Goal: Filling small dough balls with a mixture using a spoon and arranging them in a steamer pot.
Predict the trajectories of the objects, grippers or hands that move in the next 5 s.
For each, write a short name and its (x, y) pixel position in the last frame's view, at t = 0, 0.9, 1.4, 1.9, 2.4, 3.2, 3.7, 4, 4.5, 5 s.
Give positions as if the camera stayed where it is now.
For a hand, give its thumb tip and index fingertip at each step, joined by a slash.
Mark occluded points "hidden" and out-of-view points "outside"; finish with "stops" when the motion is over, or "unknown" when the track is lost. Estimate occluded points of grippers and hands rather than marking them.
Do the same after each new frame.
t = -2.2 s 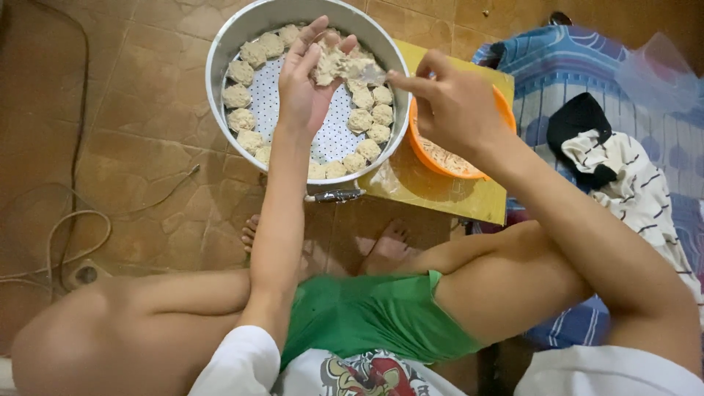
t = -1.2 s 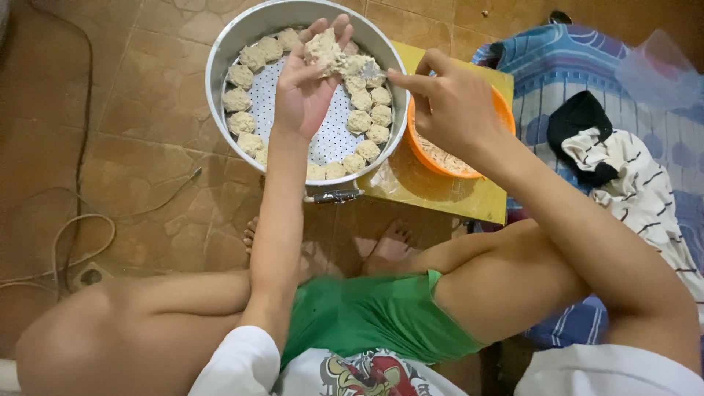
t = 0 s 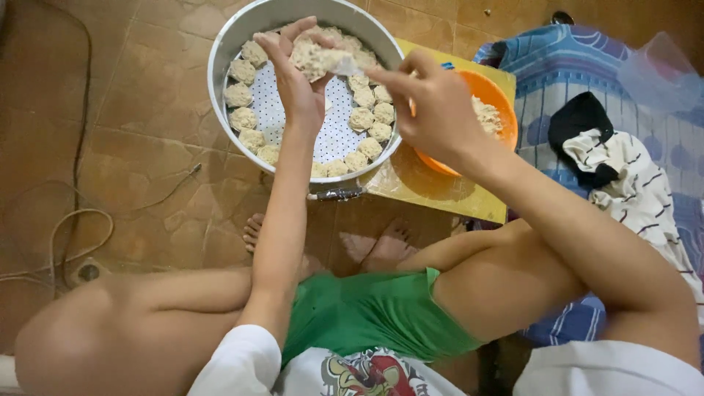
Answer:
metal fork: (359, 69) (357, 71) (358, 74) (463, 111) (461, 112) (457, 114) (455, 144) (456, 137) (452, 135) (450, 128)
filled dough ball: (311, 59) (316, 62) (317, 68) (319, 69) (325, 71) stops
left hand: (258, 45)/(310, 19) (257, 50)/(325, 44) (260, 49)/(328, 42) (308, 38)/(321, 27) (317, 43)/(327, 34) (317, 46)/(324, 36) stops
right hand: (397, 91)/(369, 75) (397, 98)/(366, 76) (398, 99)/(368, 79) (484, 116)/(479, 105) (451, 120)/(456, 120) (489, 119)/(468, 115) (476, 135)/(477, 135) (462, 141)/(469, 137) (483, 134)/(462, 132) (477, 129)/(478, 131)

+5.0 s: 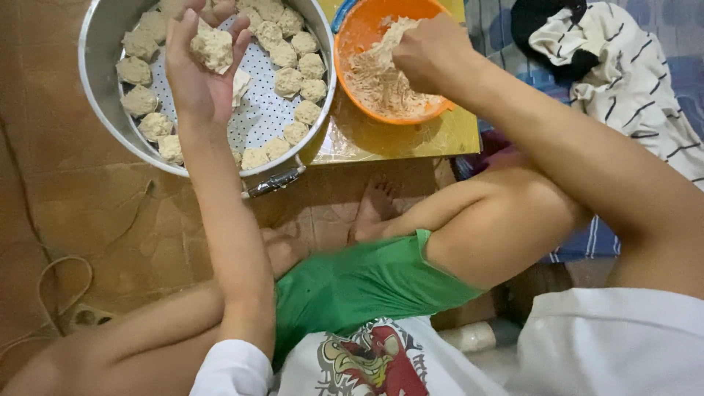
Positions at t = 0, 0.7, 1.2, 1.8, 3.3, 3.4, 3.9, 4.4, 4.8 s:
metal fork: (392, 66) (400, 78) (404, 68) (274, 33) (295, 24) (292, 26) (285, 32) stops
filled dough ball: (212, 48) (212, 47) (208, 45) (226, 53) (229, 43) (232, 46) (233, 58) (240, 59) (233, 63)
left hand: (190, 19)/outside (191, 17)/(201, 2) (169, 11)/outside (184, 11)/outside (224, 25)/outside (225, 26)/outside (225, 42)/(242, 13) (222, 36)/(238, 6) (202, 21)/(245, 14)
right hand: (422, 60)/(424, 62) (422, 77)/(408, 78) (425, 66)/(412, 63) (330, 46)/(283, 40) (353, 35)/(308, 26) (343, 34)/(302, 28) (335, 32)/(297, 34) (335, 32)/(296, 27) (331, 38)/(295, 34)

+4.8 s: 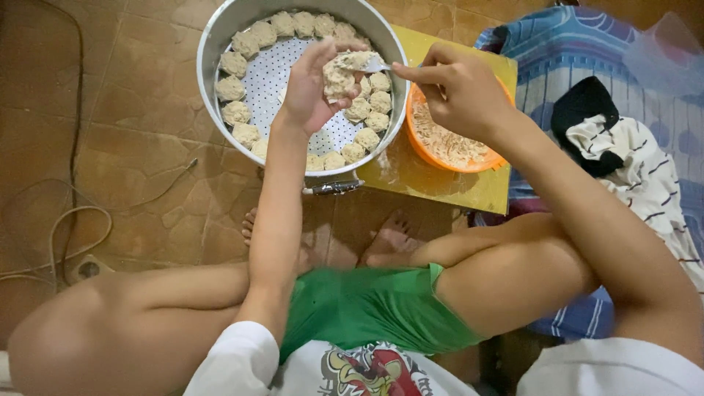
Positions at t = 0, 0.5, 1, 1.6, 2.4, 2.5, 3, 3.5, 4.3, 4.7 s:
metal fork: (388, 67) (389, 71) (398, 68) (398, 64) (392, 68) (396, 57) (379, 73) (397, 67) (383, 72) (369, 69)
filled dough ball: (340, 79) (338, 77) (340, 80) (340, 82) (339, 79) (334, 72) (325, 54) (325, 50) (328, 58) (320, 55)
left hand: (331, 42)/(363, 46) (308, 29)/(366, 54) (315, 30)/(350, 64) (306, 32)/(357, 68) (300, 35)/(347, 74) (297, 30)/(341, 57) (293, 26)/(328, 33) (309, 35)/(323, 9) (316, 44)/(337, 33) (293, 29)/(329, 32)
right hand: (424, 81)/(397, 71) (433, 77)/(399, 76) (447, 74)/(411, 70) (442, 71)/(408, 65) (432, 77)/(401, 68) (436, 72)/(406, 60) (420, 90)/(388, 78) (434, 80)/(406, 68) (425, 88)/(395, 74) (404, 95)/(380, 72)

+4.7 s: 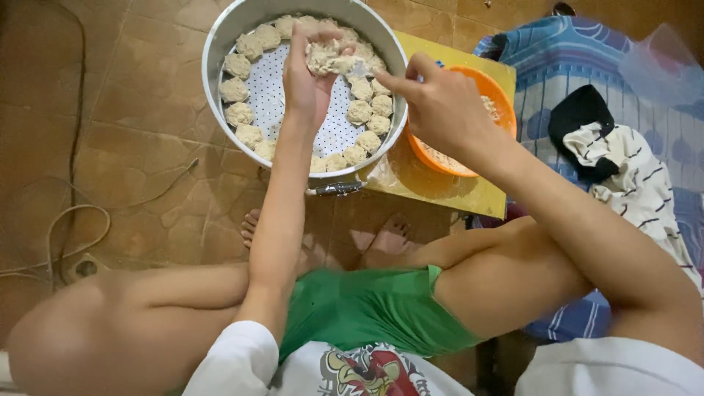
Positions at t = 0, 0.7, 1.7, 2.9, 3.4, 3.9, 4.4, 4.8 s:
metal fork: (371, 72) (364, 74) (385, 62) (455, 107) (452, 108) (468, 61) (387, 73) (413, 52)
filled dough ball: (322, 57) (325, 61) (324, 61) (330, 50) (336, 50) (336, 54) (344, 60) (338, 55)
left hand: (296, 31)/(331, 35) (276, 35)/(336, 35) (295, 34)/(335, 36) (342, 50)/(339, 27) (340, 49)/(346, 26) (330, 34)/(341, 22) (337, 54)/(344, 20) (340, 52)/(341, 13)
right hand: (405, 97)/(382, 74) (407, 99)/(371, 76) (426, 76)/(391, 63) (476, 111)/(483, 113) (473, 119)/(459, 116) (500, 74)/(483, 60) (429, 90)/(393, 78) (450, 69)/(422, 57)

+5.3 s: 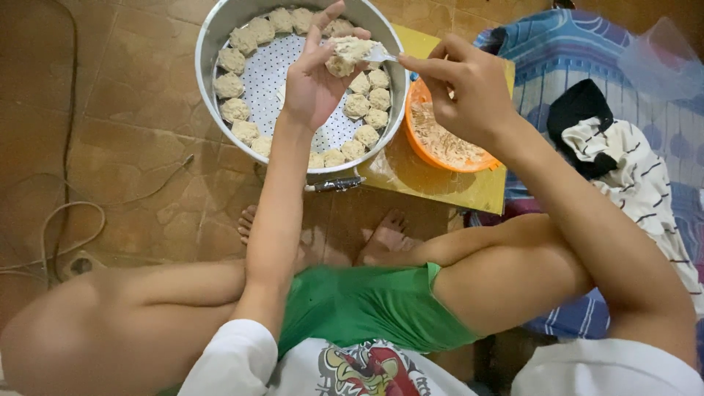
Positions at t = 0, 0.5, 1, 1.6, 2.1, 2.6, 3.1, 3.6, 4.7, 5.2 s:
metal fork: (393, 57) (397, 52) (383, 68) (415, 49) (401, 53) (393, 72) (403, 53) (453, 43) (452, 101) (475, 53)
filled dough ball: (342, 58) (349, 63) (351, 70) (340, 62) (339, 71) (339, 76) (341, 73) (335, 59) stops
left hand: (334, 45)/(336, 4) (332, 51)/(353, 12) (320, 47)/(358, 17) (319, 31)/(356, 25) (305, 31)/(352, 56) (305, 34)/(356, 65) (307, 31)/(357, 61) (316, 30)/(351, 39) (328, 30)/(338, 14) (314, 27)/(340, 18)
right hand: (429, 75)/(401, 62) (435, 72)/(406, 54) (433, 90)/(392, 73) (456, 60)/(426, 49) (447, 62)/(412, 55) (442, 76)/(405, 72) (457, 68)/(417, 56) (494, 54)/(471, 42) (456, 108)/(464, 121) (502, 69)/(486, 52)

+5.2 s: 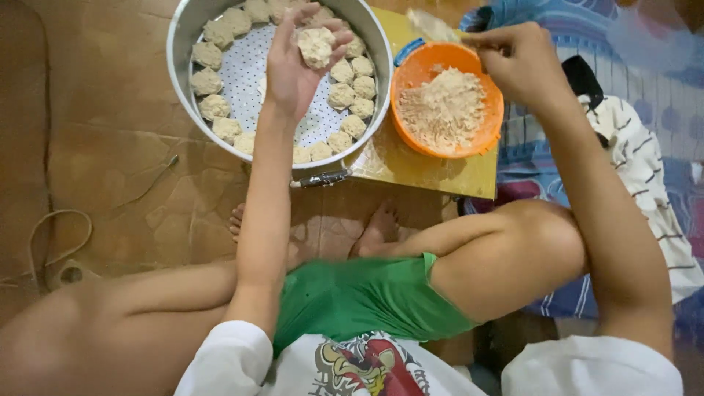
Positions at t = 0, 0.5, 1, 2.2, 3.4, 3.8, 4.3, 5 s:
metal fork: (460, 36) (368, 57) (403, 31) (380, 38) (380, 49) (378, 62) (387, 45) (378, 63)
filled dough ball: (316, 47) (324, 52) (315, 48) (318, 49) (326, 80) (327, 81) (325, 79) (323, 72)
left hand: (291, 17)/(318, 6) (317, 37)/(326, 9) (311, 44)/outside (293, 16)/(332, 9) (280, 21)/(360, 73) (277, 22)/(360, 74) (274, 26)/(355, 72) (270, 24)/(343, 66)
right hand: (488, 52)/(471, 35) (413, 71)/(376, 61) (445, 44)/(415, 34) (425, 48)/(391, 39) (430, 52)/(390, 51) (427, 59)/(389, 61) (435, 56)/(398, 48) (424, 72)/(387, 63)

